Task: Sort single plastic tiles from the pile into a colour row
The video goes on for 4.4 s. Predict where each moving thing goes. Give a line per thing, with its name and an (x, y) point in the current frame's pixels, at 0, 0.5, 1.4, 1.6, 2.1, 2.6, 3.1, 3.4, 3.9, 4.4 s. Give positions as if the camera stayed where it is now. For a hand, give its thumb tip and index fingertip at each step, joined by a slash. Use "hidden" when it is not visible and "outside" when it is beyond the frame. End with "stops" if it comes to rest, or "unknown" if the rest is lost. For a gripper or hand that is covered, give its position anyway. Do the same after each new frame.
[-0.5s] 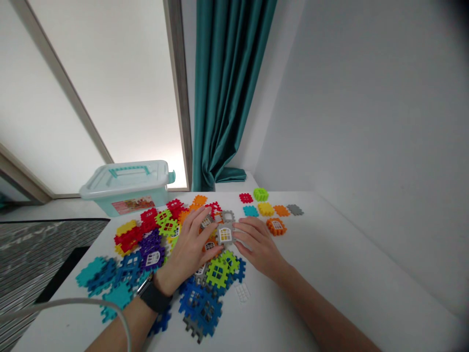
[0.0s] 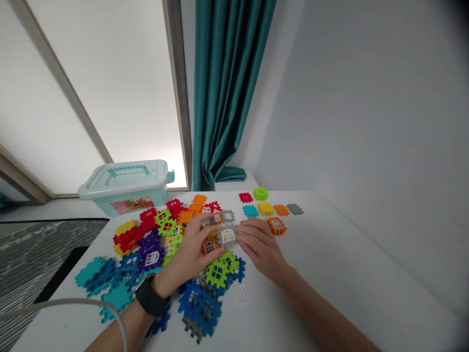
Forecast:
grey tile with white window: (228, 236) (227, 239) (229, 238) (229, 238) (229, 239) (226, 232) (228, 234) (228, 236) (239, 230) (253, 225)
left hand: (222, 247)/(222, 232) (216, 234)/(216, 244) (219, 237)/(221, 241) (219, 237)/(221, 242) (221, 243)/(221, 246) (218, 243)/(216, 233) (221, 245)/(218, 232) (221, 246)/(220, 228) (228, 250)/(228, 226) (244, 236)/(241, 219)
right hand: (240, 241)/(233, 239) (238, 233)/(232, 231) (239, 234)/(238, 235) (240, 235)/(238, 236) (242, 240)/(236, 241) (236, 244)/(233, 233) (235, 244)/(234, 237) (235, 246)/(233, 237) (245, 238)/(242, 231) (258, 233)/(257, 224)

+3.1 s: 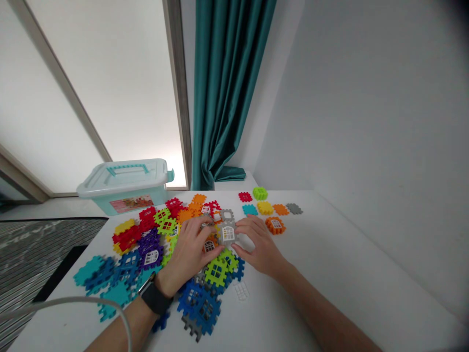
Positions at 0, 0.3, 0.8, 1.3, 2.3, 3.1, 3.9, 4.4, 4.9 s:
grey tile with white window: (228, 233) (227, 236) (239, 230) (254, 224) (259, 222) (255, 225) stops
left hand: (220, 244)/(217, 231) (220, 245)/(219, 227) (228, 249)/(227, 225) (243, 235)/(240, 218) (245, 231)/(243, 221) (240, 239)/(242, 230) stops
right hand: (234, 243)/(234, 236) (234, 245)/(232, 236) (244, 237)/(242, 230) (257, 232)/(256, 224) (263, 230)/(261, 225) (261, 233)/(260, 230) stops

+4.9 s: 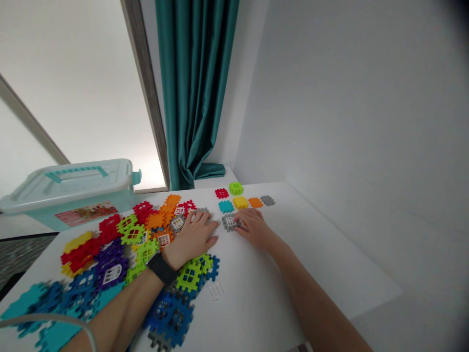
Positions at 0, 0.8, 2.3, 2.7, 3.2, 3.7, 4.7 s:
grey tile with white window: hidden hidden hidden (189, 221) (189, 221) (189, 216) (206, 220)
left hand: (216, 238)/(218, 228) (200, 226)/(203, 220) (184, 224)/(188, 222) (188, 232)/(192, 216) (186, 222)/(192, 221) (186, 213)/(186, 216) (201, 218)/(199, 222)
right hand: (237, 229)/(235, 225) (229, 229)/(223, 225) (205, 234)/(198, 237) (211, 232)/(203, 235) (212, 232)/(205, 235) (208, 235)/(202, 236) (213, 218)/(211, 214)

